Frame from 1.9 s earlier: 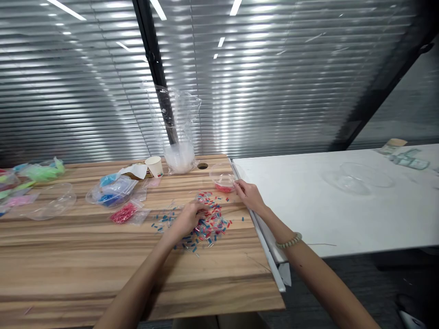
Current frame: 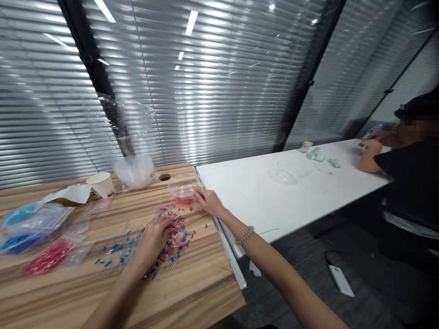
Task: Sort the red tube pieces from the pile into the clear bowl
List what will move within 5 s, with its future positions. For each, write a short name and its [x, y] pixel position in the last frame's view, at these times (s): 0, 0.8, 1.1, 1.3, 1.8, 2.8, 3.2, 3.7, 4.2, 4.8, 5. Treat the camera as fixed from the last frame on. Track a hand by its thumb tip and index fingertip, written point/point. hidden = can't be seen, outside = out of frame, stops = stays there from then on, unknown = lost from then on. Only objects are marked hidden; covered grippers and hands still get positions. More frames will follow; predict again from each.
clear plastic bowl with red tube pieces: [185, 193] [185, 192] [186, 193] [183, 191] [164, 203] [177, 190] [177, 192] [175, 193] [174, 196] [169, 201] [168, 201]
left hand: [173, 226]/[175, 229] [171, 225]/[171, 232] [166, 220]/[168, 223] [160, 216]/[163, 220] [158, 216]/[163, 215] [161, 235]/[161, 236] [156, 238]/[158, 238] [155, 236]/[159, 239] [160, 219]/[157, 221] [157, 217]/[152, 216] [157, 216]/[151, 215]
right hand: [194, 194]/[192, 195] [194, 193]/[192, 195] [194, 195]/[192, 195] [193, 200]/[190, 198] [184, 219]/[177, 217] [193, 201]/[189, 200] [192, 201]/[189, 200] [192, 203]/[188, 202] [190, 204]/[187, 203] [188, 209]/[183, 207] [188, 209]/[182, 207]

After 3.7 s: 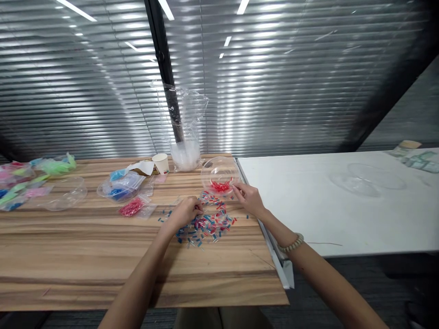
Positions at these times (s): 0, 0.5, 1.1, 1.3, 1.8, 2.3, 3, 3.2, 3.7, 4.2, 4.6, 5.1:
clear plastic bowl with red tube pieces: [220, 177] [219, 179] [215, 183] [215, 183] [214, 183] [215, 184] [214, 184] [218, 181] [217, 182] [216, 182] [216, 182] [214, 186]
left hand: [199, 211]/[202, 214] [208, 197]/[205, 198] [206, 194]/[200, 192] [206, 193]/[200, 192] [206, 194]/[201, 191] [196, 191]/[199, 192] [197, 192]/[204, 188] [190, 190]/[195, 188] [186, 203]/[191, 205] [187, 205]/[192, 207] [189, 192]/[191, 195] [202, 195]/[203, 195]

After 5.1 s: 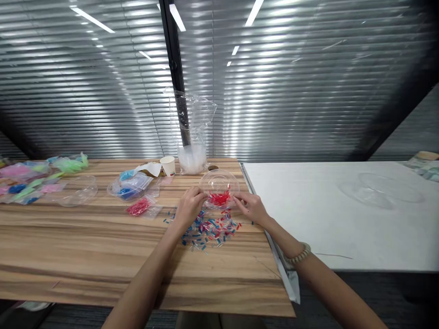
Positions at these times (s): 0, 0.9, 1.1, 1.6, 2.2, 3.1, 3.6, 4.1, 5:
left hand: [207, 198]/[209, 198] [192, 207]/[193, 208] [192, 207]/[192, 208] [192, 207]/[194, 209] [205, 193]/[206, 196] [208, 198]/[210, 198] stops

